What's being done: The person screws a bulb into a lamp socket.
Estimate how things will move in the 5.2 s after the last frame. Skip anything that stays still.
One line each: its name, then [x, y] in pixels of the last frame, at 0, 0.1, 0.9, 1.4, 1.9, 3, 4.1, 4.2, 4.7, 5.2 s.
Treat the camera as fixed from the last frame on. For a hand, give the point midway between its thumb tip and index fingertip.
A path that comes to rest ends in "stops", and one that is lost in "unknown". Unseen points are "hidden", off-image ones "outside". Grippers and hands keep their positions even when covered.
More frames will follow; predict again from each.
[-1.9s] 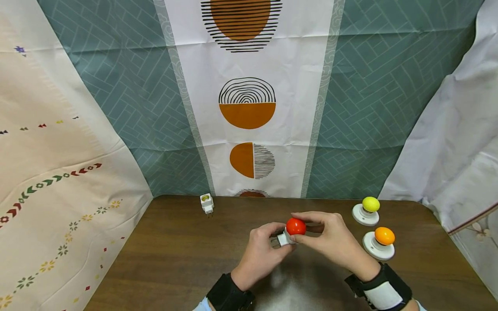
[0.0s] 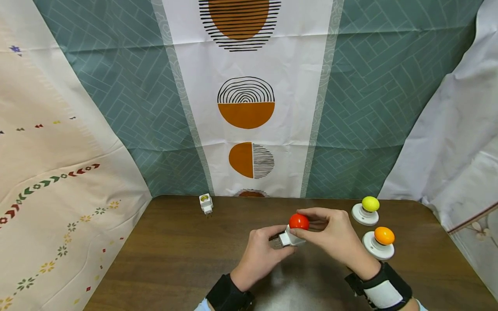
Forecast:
red light bulb: [299, 222] [299, 222] [298, 221] [293, 218] [291, 216] [321, 203] [335, 207] [335, 208] [338, 207] [339, 206]
white plug-in lamp socket: [290, 237] [290, 237] [288, 235] [284, 230] [284, 230] [317, 218] [336, 220] stops
left hand: [292, 239] [292, 240] [291, 235] [289, 232] [286, 230] [288, 237] [286, 239] [286, 239] [285, 238] [280, 233]
right hand: [293, 224] [293, 224] [292, 222] [291, 221] [287, 227] [320, 209] [336, 212] [336, 213] [338, 213] [341, 211]

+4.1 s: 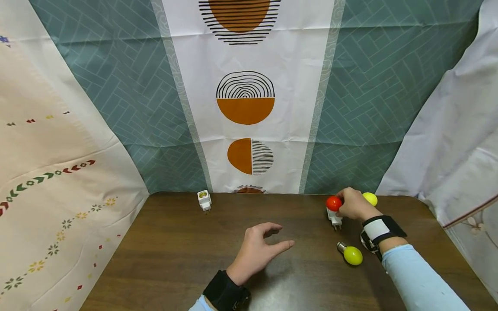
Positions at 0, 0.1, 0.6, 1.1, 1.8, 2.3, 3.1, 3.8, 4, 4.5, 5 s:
white plug-in lamp socket: [204, 200] [204, 200] [204, 200] [204, 200] [204, 200] [204, 200] [204, 200] [207, 195] [207, 195] [215, 198] [221, 199]
left hand: [286, 236] [286, 236] [285, 235] [280, 230] [276, 225] [263, 216] [207, 195] [207, 197] [207, 197] [213, 200] [218, 200]
right hand: [335, 209] [335, 209] [337, 210] [340, 208] [309, 212] [303, 226] [302, 227] [303, 228] [302, 229] [303, 229] [307, 227]

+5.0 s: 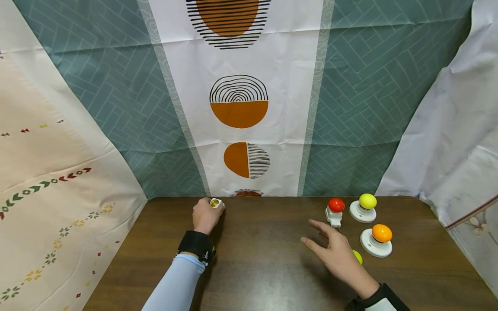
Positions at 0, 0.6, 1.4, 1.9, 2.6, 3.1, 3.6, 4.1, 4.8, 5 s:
white plug-in lamp socket: [216, 204] [233, 211] [258, 234] [262, 238] [261, 234] [265, 236] [269, 239] [273, 239] [271, 241] [270, 242]
yellow-green light bulb: [356, 257] [356, 257] [356, 257] [356, 257] [342, 257] [335, 251] [313, 237] [294, 233] [278, 238] [276, 240]
left hand: [215, 204] [233, 212] [259, 235] [265, 238] [266, 234] [267, 237] [272, 240] [277, 240] stops
right hand: [304, 230] [307, 228] [328, 239] [333, 244] [337, 256] [332, 248] [309, 232] [299, 228] [284, 236] [282, 237]

